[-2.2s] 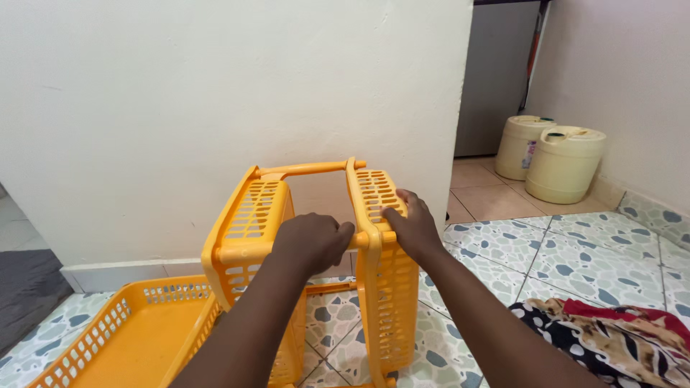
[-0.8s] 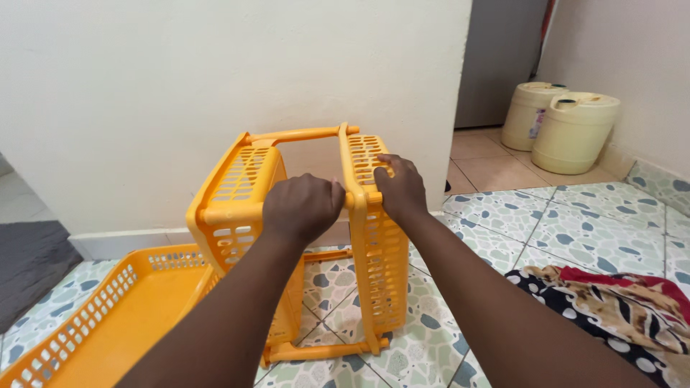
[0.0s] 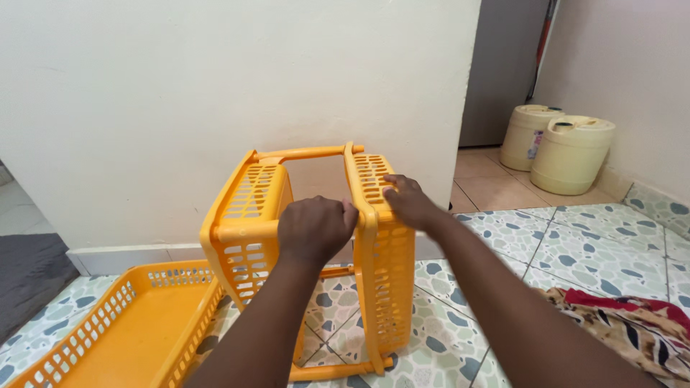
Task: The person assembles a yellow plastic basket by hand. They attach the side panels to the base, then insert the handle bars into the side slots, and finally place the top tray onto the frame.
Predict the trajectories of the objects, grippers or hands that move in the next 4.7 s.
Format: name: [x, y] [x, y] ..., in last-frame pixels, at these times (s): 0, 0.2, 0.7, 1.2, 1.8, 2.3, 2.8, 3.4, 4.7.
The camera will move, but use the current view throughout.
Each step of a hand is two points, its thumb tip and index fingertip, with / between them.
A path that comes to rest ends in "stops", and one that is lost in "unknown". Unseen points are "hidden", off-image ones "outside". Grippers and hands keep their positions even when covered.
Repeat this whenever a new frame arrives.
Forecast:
left hand: [348, 200]/[331, 222] [344, 188]/[335, 222] [333, 203]/[317, 221] [345, 208]/[337, 241] [344, 213]/[338, 220] [341, 181]/[337, 198] [200, 177]/[227, 193] [209, 174]/[217, 183] [227, 161]/[247, 192]
right hand: [383, 186]/[382, 174] [383, 163]/[383, 169] [342, 162]/[342, 182] [372, 177]/[362, 182] [396, 184]/[396, 176] [395, 184]/[397, 180] [403, 181]/[402, 179] [405, 181]/[404, 178] [419, 130]/[386, 147]

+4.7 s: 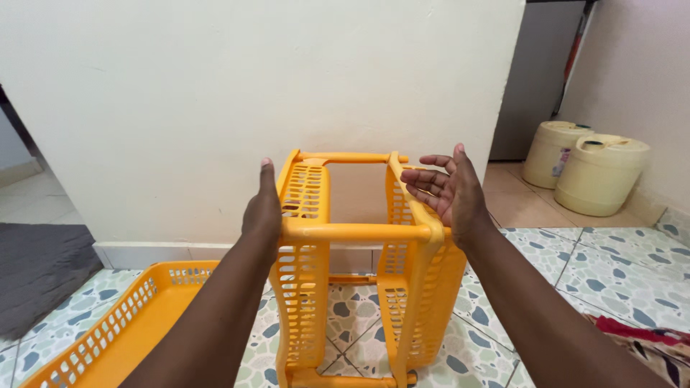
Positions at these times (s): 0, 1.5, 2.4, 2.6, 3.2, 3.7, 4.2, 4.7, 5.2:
yellow two-tier plastic basket rack: [364, 269] [423, 296] [363, 309] [362, 317] [352, 312] [356, 306] [346, 304] [353, 289] [359, 287]
left hand: [269, 165]/[282, 196] [317, 292]/[321, 281] [300, 256]/[299, 265] [295, 253]/[298, 263] [284, 283]/[287, 292] [275, 270]/[291, 286] [244, 230]/[256, 238] [277, 174]/[280, 176] [300, 187]/[291, 183]
right hand: [464, 145]/[425, 160] [471, 174]/[484, 186] [303, 365]/[310, 301] [326, 339]/[343, 312] [399, 264]/[395, 276] [426, 266]/[413, 263] [439, 188]/[410, 208] [459, 133]/[426, 168] [459, 129]/[425, 175]

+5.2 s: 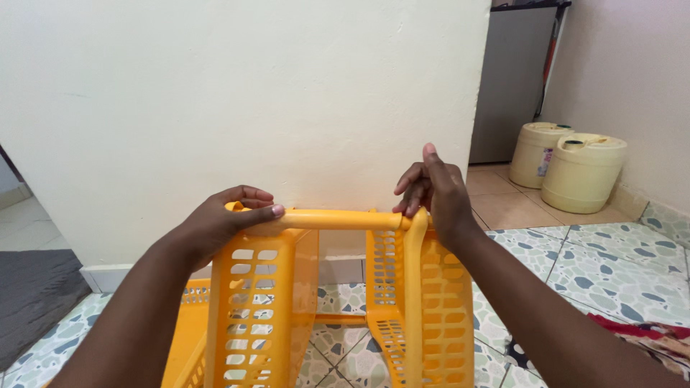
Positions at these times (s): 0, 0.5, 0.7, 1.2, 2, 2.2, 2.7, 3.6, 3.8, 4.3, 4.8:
yellow two-tier plastic basket rack: [343, 309] [342, 315] [339, 316] [339, 312] [340, 317] [341, 316] [340, 314] [353, 311] [350, 310] [349, 306] [355, 300]
left hand: [279, 210]/[272, 205] [311, 244]/[302, 201] [352, 232]/[353, 226] [351, 230]/[355, 232] [364, 239]/[368, 241] [366, 242]/[371, 243] [363, 236]/[366, 236] [400, 208]/[378, 228] [386, 199]/[368, 218] [384, 204]/[376, 217] [384, 169]/[379, 202]
right hand: [432, 145]/[404, 191] [433, 142]/[416, 187] [430, 143]/[412, 184] [422, 148]/[392, 178] [417, 164]/[394, 199] [415, 167]/[393, 204] [434, 159]/[408, 190] [451, 141]/[424, 166] [456, 138]/[420, 163] [433, 138]/[400, 173] [397, 173]/[397, 190]

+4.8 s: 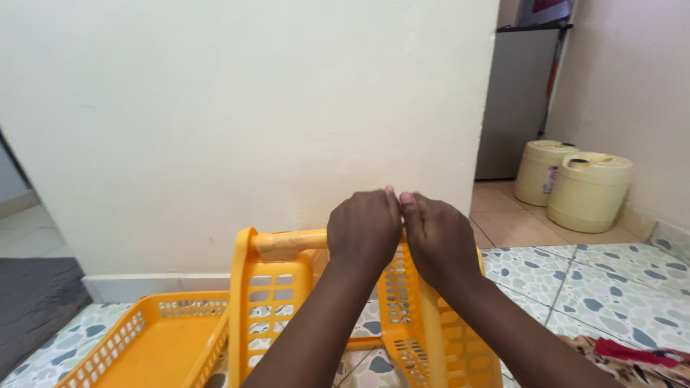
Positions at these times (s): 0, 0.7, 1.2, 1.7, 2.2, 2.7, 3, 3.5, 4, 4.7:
yellow two-tier plastic basket rack: [362, 323] [364, 326] [377, 325] [364, 320] [350, 323] [352, 324] [355, 328] [360, 328] [360, 330] [347, 319]
left hand: [392, 192]/[387, 223] [278, 205]/[293, 209] [291, 173]/[312, 203] [287, 186]/[294, 215] [386, 208]/[368, 240] [378, 210]/[367, 229] [391, 219]/[377, 232] [405, 230]/[393, 241] [401, 233]/[391, 248] [373, 175]/[361, 200]
right hand: [405, 196]/[406, 213] [422, 163]/[408, 196] [432, 161]/[413, 200] [434, 163]/[400, 206] [422, 166]/[390, 202] [430, 166]/[407, 189] [454, 158]/[419, 176] [452, 156]/[405, 192] [443, 160]/[400, 201] [383, 201]/[399, 187]

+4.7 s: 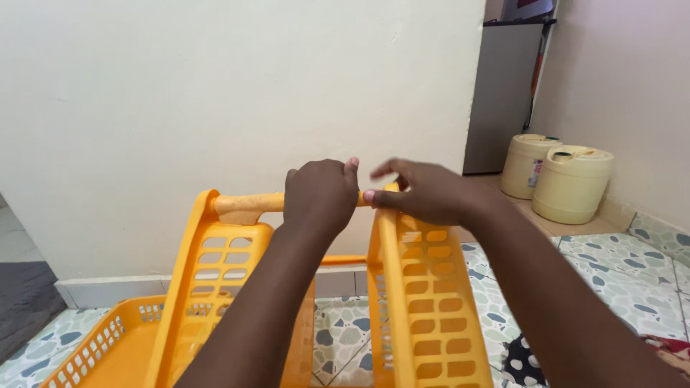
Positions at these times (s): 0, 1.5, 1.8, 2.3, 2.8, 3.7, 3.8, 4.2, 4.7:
yellow two-tier plastic basket rack: [329, 313] [311, 288] [310, 288] [316, 287] [315, 288] [316, 288] [314, 286] [314, 291] [306, 303]
left hand: [353, 166]/[342, 192] [355, 231]/[340, 251] [354, 230]/[339, 249] [273, 177]/[273, 185] [199, 219]/[224, 229] [307, 225]/[294, 211] [347, 239]/[335, 248] [335, 242]/[325, 252] [348, 251]/[342, 286]
right hand: [363, 192]/[380, 178] [409, 192]/[378, 200] [401, 196]/[369, 206] [390, 184]/[377, 197] [396, 166]/[370, 185] [372, 185]/[359, 208] [372, 185]/[358, 209] [361, 209]/[349, 214] [373, 196]/[348, 214]

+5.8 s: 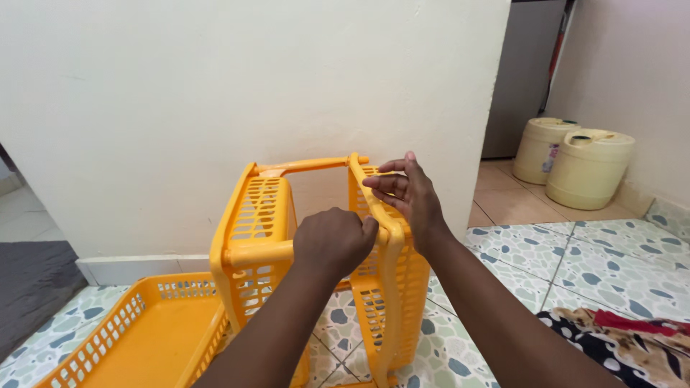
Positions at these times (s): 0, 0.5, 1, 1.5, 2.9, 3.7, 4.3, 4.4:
yellow two-tier plastic basket rack: [326, 276] [329, 270] [325, 270] [331, 266] [348, 264] [359, 260] [428, 277] [427, 279]
left hand: [369, 221]/[351, 240] [372, 220]/[359, 247] [338, 180]/[338, 202] [240, 200]/[259, 219] [281, 163]/[293, 198] [369, 158]/[358, 185] [354, 215]/[333, 199] [329, 226]/[303, 211]
right hand: [416, 156]/[388, 173] [425, 164]/[390, 182] [355, 193]/[356, 200] [285, 259]/[308, 236] [303, 228]/[332, 236] [386, 141]/[393, 188] [510, 199]/[513, 199] [526, 203]/[533, 204]

